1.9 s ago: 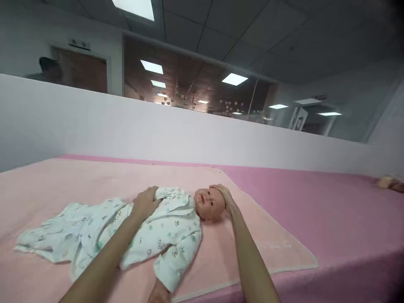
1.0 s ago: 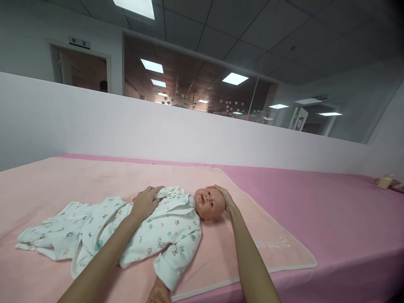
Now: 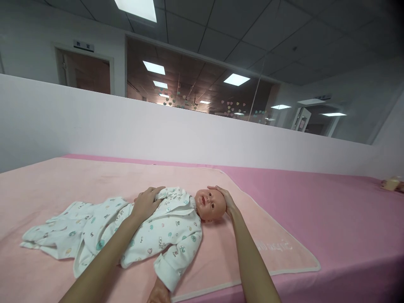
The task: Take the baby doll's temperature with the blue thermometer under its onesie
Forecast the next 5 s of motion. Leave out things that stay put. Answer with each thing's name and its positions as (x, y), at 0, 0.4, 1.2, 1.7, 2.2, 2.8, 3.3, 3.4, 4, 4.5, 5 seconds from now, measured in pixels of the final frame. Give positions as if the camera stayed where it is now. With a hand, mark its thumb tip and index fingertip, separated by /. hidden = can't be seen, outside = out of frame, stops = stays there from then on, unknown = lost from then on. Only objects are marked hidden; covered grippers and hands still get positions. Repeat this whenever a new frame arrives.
blue-tipped thermometer: hidden hidden hidden hidden (180, 191) (168, 185) (171, 186) (172, 186) (226, 238) (225, 245) (225, 245)
left hand: (161, 197)/(165, 188) (161, 197)/(165, 188) (178, 200)/(179, 203) (173, 191)/(176, 190) (172, 189)/(175, 190) (159, 182)/(161, 183) (158, 181)/(164, 183) (159, 181)/(165, 183) (190, 213)/(191, 204) (188, 205)/(189, 207) (184, 207)/(185, 208)
right hand: (215, 187)/(210, 187) (216, 187)/(211, 188) (200, 191)/(197, 187) (182, 197)/(177, 196) (187, 188)/(183, 188) (185, 186)/(183, 187) (186, 186)/(184, 188) (190, 183)/(186, 184) (238, 249)/(239, 248) (215, 227)/(216, 225) (189, 202)/(182, 200)

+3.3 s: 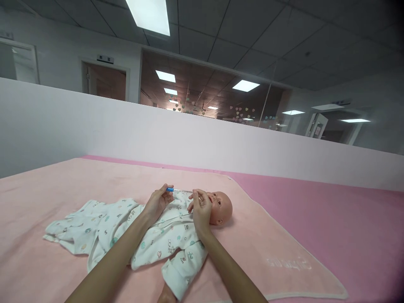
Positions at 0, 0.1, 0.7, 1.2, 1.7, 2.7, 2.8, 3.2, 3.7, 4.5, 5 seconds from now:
blue-tipped thermometer: (181, 190) (182, 190) (236, 249) (235, 255) stops
left hand: (167, 184)/(173, 187) (169, 185)/(175, 186) (198, 219)/(200, 210) (197, 210)/(198, 213) (192, 212)/(193, 214) (192, 210)/(197, 210) (192, 209)/(198, 209) (191, 207)/(196, 207) (188, 206)/(193, 207) (176, 217)/(181, 210) (175, 217)/(180, 212)
right hand: (195, 191)/(193, 192) (199, 188)/(196, 189) (249, 262)/(250, 262) (224, 236)/(226, 234) (197, 208)/(190, 205) (200, 210)/(192, 202) (199, 210)/(192, 202) (199, 209)/(192, 202) (195, 213)/(190, 204) (183, 210)/(181, 212) (183, 213)/(183, 214)

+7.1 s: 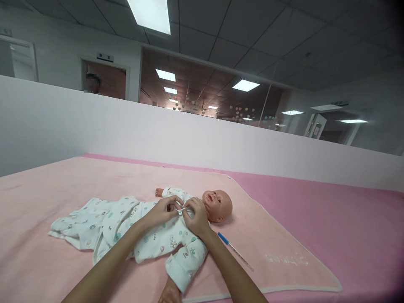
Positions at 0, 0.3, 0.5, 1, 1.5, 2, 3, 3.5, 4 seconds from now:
left hand: (182, 211)/(184, 205) (181, 209)/(182, 203) (182, 207)/(181, 202) (169, 218)/(170, 213) (162, 228)/(169, 216) (161, 223)/(170, 211) (157, 223)/(170, 212) (157, 223)/(172, 201) (160, 223)/(173, 211)
right hand: (186, 211)/(184, 211) (185, 208)/(184, 210) (182, 210)/(181, 208) (185, 211)/(183, 212) (171, 216)/(171, 216) stops

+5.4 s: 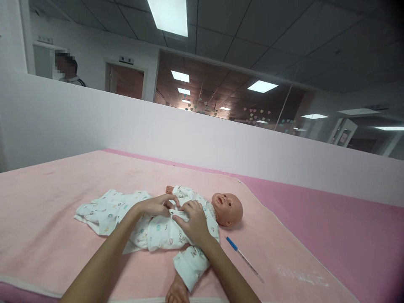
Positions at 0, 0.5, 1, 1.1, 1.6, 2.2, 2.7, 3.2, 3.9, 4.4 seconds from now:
left hand: (167, 216)/(178, 209) (170, 217)/(178, 210) (170, 218)/(174, 211) (170, 218)/(174, 210) (171, 219)/(170, 211) (168, 218)/(171, 211) (172, 218)/(177, 212) (178, 210)/(177, 215) (176, 223)/(174, 217) (174, 222)/(172, 220)
right hand: (175, 216)/(179, 213) (176, 216)/(178, 214) (175, 217)/(178, 215) (176, 215)/(178, 215) (179, 212)/(181, 215) (178, 215)/(180, 216) (176, 215)/(180, 214) (175, 218)/(178, 204) (184, 220)/(183, 208) (255, 272)/(254, 272)

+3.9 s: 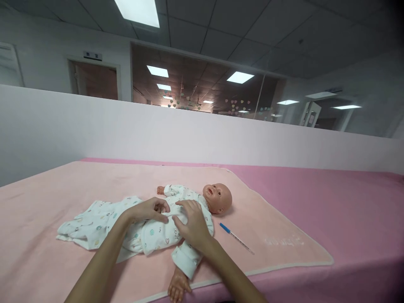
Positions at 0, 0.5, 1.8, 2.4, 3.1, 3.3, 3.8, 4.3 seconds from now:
blue-tipped thermometer: (236, 238) (237, 239) (180, 194) (243, 239) (237, 234) stops
left hand: (170, 221)/(168, 215) (169, 220)/(167, 219) (170, 216)/(167, 219) (175, 194)/(174, 195) (193, 201)/(197, 203) (194, 203)/(197, 203) (195, 201)/(198, 202) (197, 199)/(196, 202)
right hand: (178, 216)/(176, 205) (248, 248)/(247, 248) (191, 189)/(190, 193) (248, 246)/(248, 251) (195, 200)/(192, 198) (198, 202)/(192, 198) (201, 204)/(196, 197) (199, 203)/(196, 200)

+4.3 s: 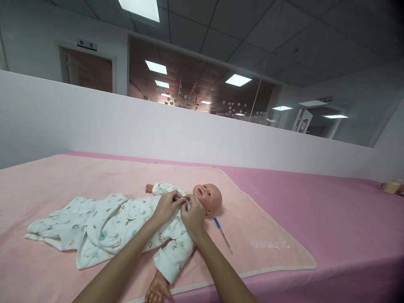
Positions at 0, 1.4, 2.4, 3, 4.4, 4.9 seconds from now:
left hand: (185, 198)/(184, 201) (172, 211)/(176, 202) (168, 201)/(168, 204) (168, 207)/(169, 206) (155, 209)/(155, 214) (151, 219)/(154, 212)

